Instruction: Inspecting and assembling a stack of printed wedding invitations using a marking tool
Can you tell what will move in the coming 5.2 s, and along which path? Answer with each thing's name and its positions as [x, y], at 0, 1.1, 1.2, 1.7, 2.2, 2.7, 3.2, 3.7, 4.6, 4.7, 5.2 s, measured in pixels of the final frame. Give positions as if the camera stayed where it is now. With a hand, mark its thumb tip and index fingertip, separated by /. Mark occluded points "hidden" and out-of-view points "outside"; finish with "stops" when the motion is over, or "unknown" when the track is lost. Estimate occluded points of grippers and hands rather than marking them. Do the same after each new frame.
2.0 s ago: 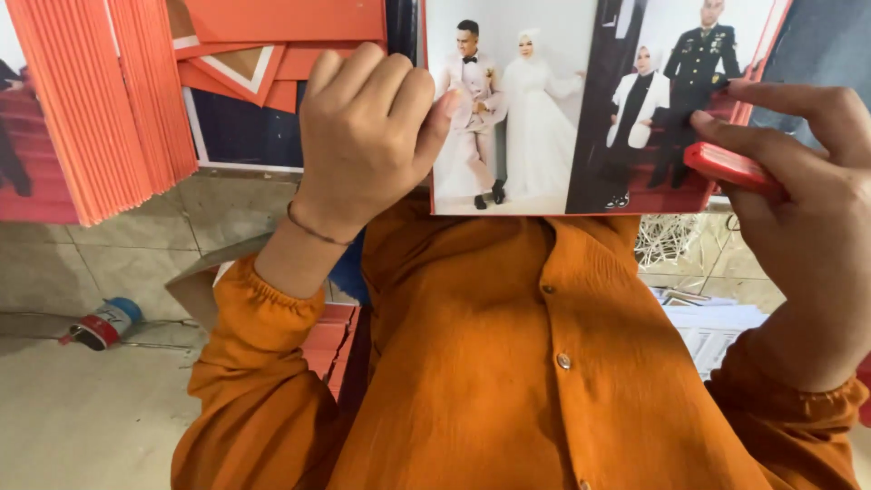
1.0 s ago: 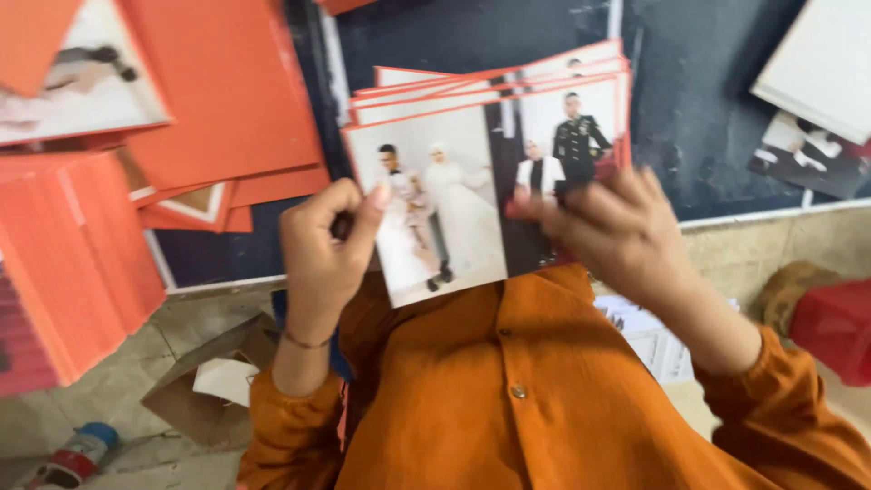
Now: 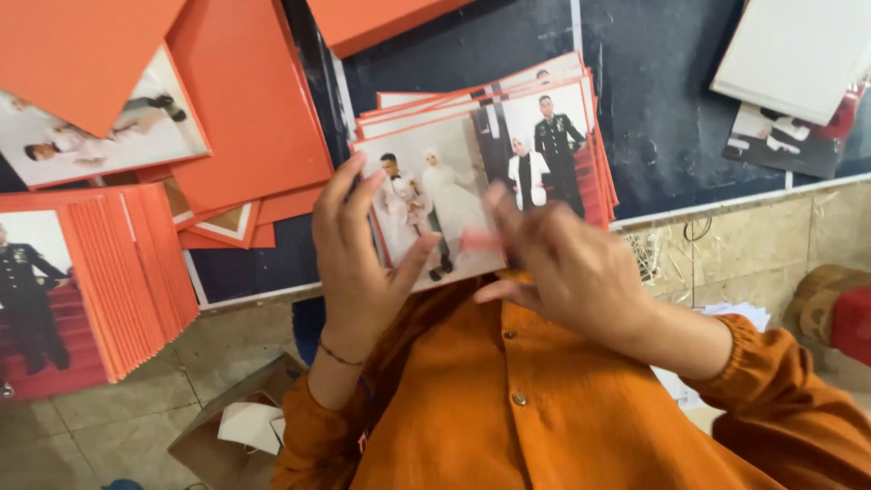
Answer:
red stick-shaped marking tool: [483, 242] [560, 95] [444, 136] [435, 168] [752, 206] [547, 211] [560, 215] [738, 65] [736, 262] [735, 294] [523, 291]
folded wedding invitation with couple photos: [479, 188] [504, 201] [498, 197] [479, 197] [497, 213] [509, 191] [526, 166] [557, 246] hidden hidden hidden
orange backing board with brown centre: [388, 14] [388, 14] [388, 14] [388, 14] [388, 14] [388, 14] outside [527, 152] [468, 190] [442, 213] [442, 213]
folded wedding invitation with couple photos: [796, 52] [796, 52] [796, 52] [796, 52] [796, 52] [796, 52] [796, 52] outside [755, 12] [742, 18] [625, 57]
left hand: [438, 235]/[378, 172] [417, 283]/[339, 238] [419, 275]/[359, 229] [397, 268]/[376, 241] [469, 342]/[416, 227] [436, 172]/[427, 121] [412, 5]/outside [383, 143]/[401, 96] [498, 129]/[499, 57] [554, 198]/[571, 137] [530, 212]/[516, 240]
right hand: [480, 277]/[488, 213] [547, 138]/[554, 96] [456, 168]/[447, 136] [476, 193]/[453, 141] [744, 220]/[731, 198] [529, 232]/[553, 177] [566, 225]/[567, 185] [746, 87]/[758, 52] unknown

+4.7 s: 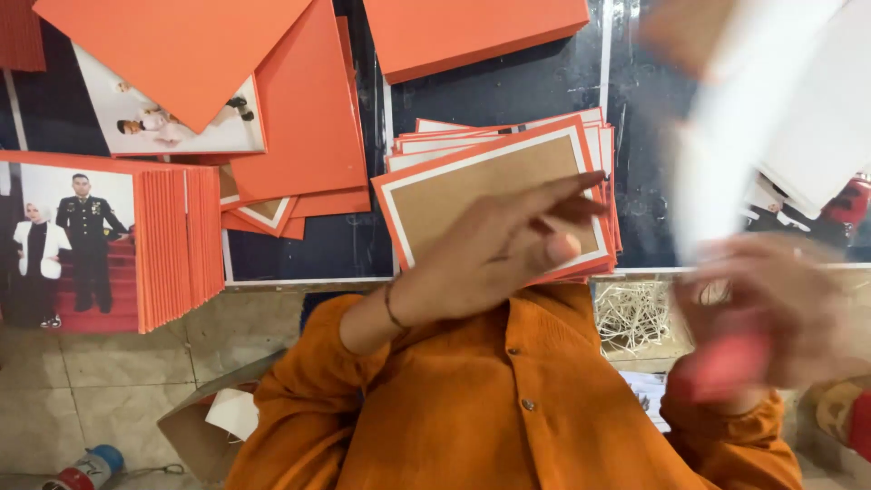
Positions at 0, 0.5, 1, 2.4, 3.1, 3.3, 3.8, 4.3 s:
red stick-shaped marking tool: [728, 361] [530, 325] [507, 327] [807, 361] [739, 141] [762, 176] [812, 249] [635, 206]
folded wedding invitation with couple photos: [742, 122] [635, 141] [616, 154] [219, 86] [536, 216] [558, 232] [601, 265] [504, 180]
left hand: [565, 238]/[587, 195] [545, 250]/[530, 276] [530, 248]/[512, 286] [252, 155]/[167, 117] [394, 203]/[335, 158] [494, 254]/[473, 175] [450, 225]/[490, 222] [413, 248]/[394, 248]
right hand: [718, 270]/[714, 274] [545, 272]/[546, 280] [530, 271]/[531, 276] [768, 355]/[777, 366] [682, 201]/[685, 130] unknown

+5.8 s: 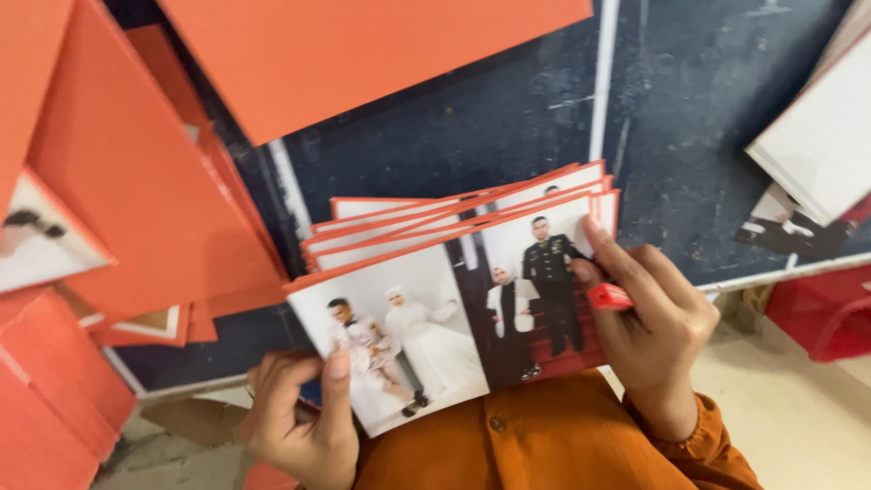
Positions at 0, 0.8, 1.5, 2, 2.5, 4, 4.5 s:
red stick-shaped marking tool: [611, 297] [627, 279] [595, 272] [729, 277] [682, 304] [679, 278] [599, 346]
folded wedding invitation with couple photos: [456, 310] [469, 315] [453, 309] [465, 296] [461, 305] [485, 331] [465, 321]
left hand: [344, 358]/[331, 371] [340, 344]/[331, 373] [348, 339]/[331, 368] [336, 322]/[325, 353] [336, 324]/[323, 358] [343, 366]/[324, 388] [335, 352]/[319, 396]
right hand: [580, 261]/[595, 227] [585, 250]/[604, 217] [591, 270]/[587, 218] [640, 314]/[628, 269] [610, 339]/[622, 329] [616, 312]/[652, 259] [604, 321]/[573, 331]

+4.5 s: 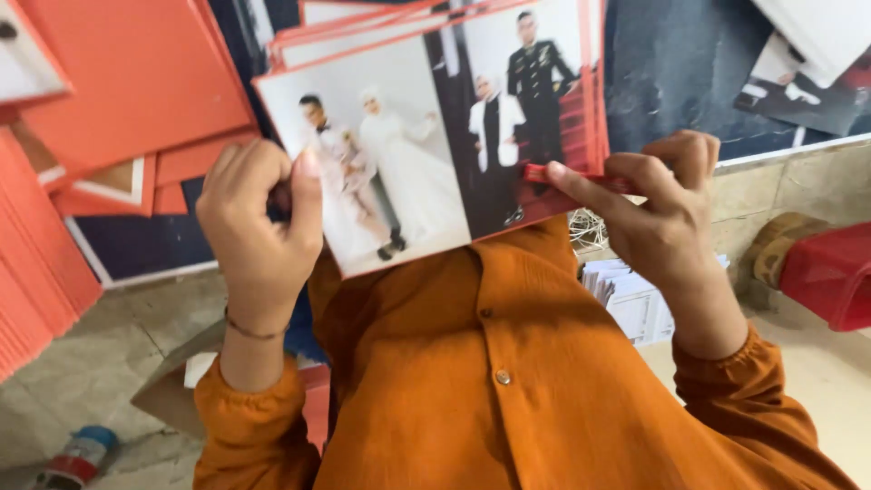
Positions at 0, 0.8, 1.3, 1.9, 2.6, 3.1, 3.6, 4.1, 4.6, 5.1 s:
red stick-shaped marking tool: [578, 180] [412, 169] [337, 248] [473, 134] [289, 151] [407, 85] [596, 190] [487, 162] [523, 173] outside
folded wedding invitation with couple photos: [435, 136] [394, 119] [378, 126] [422, 189] [428, 174] [440, 159] [442, 143] [475, 125] [481, 127] outside
orange backing board with brown centre: outside outside outside outside outside outside outside outside outside [472, 61]
folded wedding invitation with couple photos: [817, 30] [817, 30] [817, 30] [817, 30] [817, 30] [817, 30] [817, 30] [817, 30] [817, 30] outside
left hand: [306, 158]/[290, 199] [307, 166]/[305, 200] [294, 316]/[237, 203] [470, 321]/[379, 253] [356, 246]/[317, 234] [353, 248]/[316, 230] [343, 245]/[320, 228] [403, 127]/[386, 71] outside outside
right hand: [584, 158]/[549, 160] [433, 151]/[379, 157] [379, 260]/[309, 240] [441, 199]/[528, 96] [363, 187]/[313, 127] [434, 147]/[419, 83] [648, 203]/[635, 193] [505, 176]/[514, 159] [521, 188]/[505, 156] [770, 3]/outside

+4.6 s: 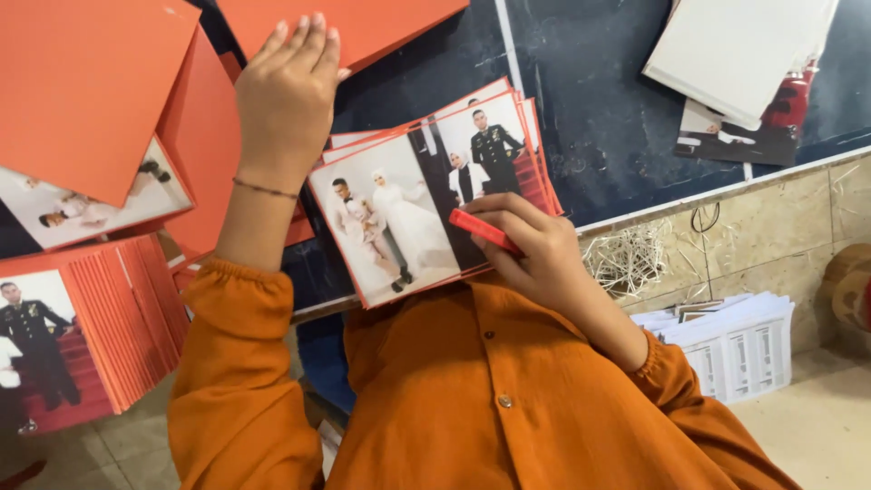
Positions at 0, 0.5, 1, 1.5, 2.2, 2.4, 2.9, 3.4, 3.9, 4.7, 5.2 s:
red stick-shaped marking tool: [486, 231] [673, 75] outside [430, 289] [786, 242] [824, 287] [774, 247] [770, 211] [700, 181] [563, 187] [556, 190]
folded wedding invitation with couple photos: [429, 197] [413, 125] stops
orange backing board with brown centre: [340, 24] [436, 159] [443, 212] [460, 202] stops
folded wedding invitation with couple photos: [742, 52] [723, 62] [838, 68] [477, 108] [348, 190] [172, 126] [256, 137] [354, 186] [486, 274] [436, 262] [437, 261]
thin white tape backing strip: hidden hidden hidden hidden [697, 113] [578, 200] hidden hidden hidden hidden hidden
left hand: [341, 59]/[330, 23] [315, 134]/[321, 89] [454, 263]/[451, 189] [433, 239]/[425, 279] [256, 226]/[257, 244] [107, 214]/[111, 189] [223, 216]/[204, 215] [249, 284]/[234, 251] [331, 312]/[345, 269] [350, 299]/[338, 315] [350, 297]/[336, 319]
right hand: [489, 243]/[469, 220] [680, 95]/[693, 59] outside [468, 269]/[472, 251] [867, 165]/[869, 168] outside/[867, 224] [740, 256]/[747, 264] [800, 129]/[745, 114] [618, 207]/[633, 183] [531, 181]/[540, 145] [534, 175]/[540, 146]

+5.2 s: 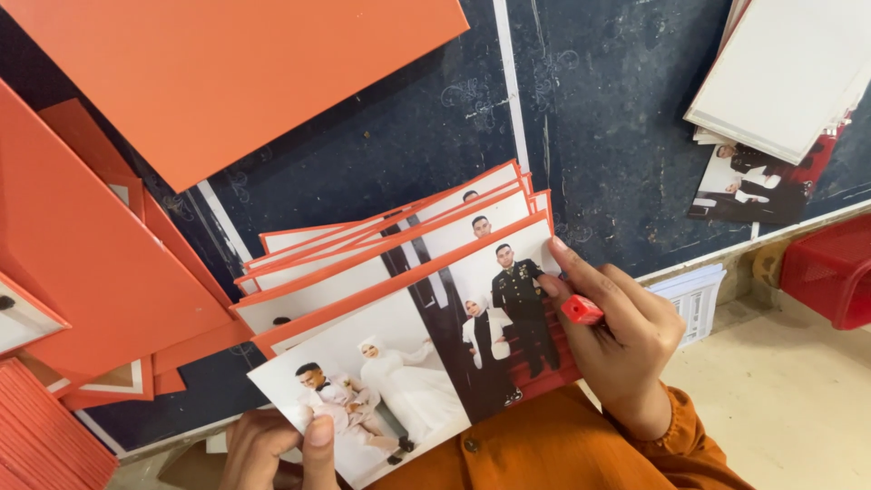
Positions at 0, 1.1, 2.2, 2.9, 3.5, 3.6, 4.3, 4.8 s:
red stick-shaped marking tool: [582, 312] [577, 297] [567, 284] [643, 270] [626, 283] [620, 291] [572, 334] [518, 339]
folded wedding invitation with couple photos: [425, 348] [420, 355] [426, 344] [425, 330] [420, 315] [421, 317] [423, 340] [425, 335]
left hand: [328, 423]/[313, 449] [312, 414]/[316, 431] [307, 371]/[300, 404] [339, 360]/[304, 410] [323, 347]/[293, 406] [324, 346]/[293, 406] [320, 364]/[285, 406] [289, 360]/[274, 392]
right hand: [550, 276]/[562, 247] [542, 272]/[554, 239] [550, 274]/[549, 238] [564, 299]/[573, 232] [569, 339]/[576, 330] [571, 344]/[580, 334] [568, 339]/[557, 307] [521, 345]/[549, 342]

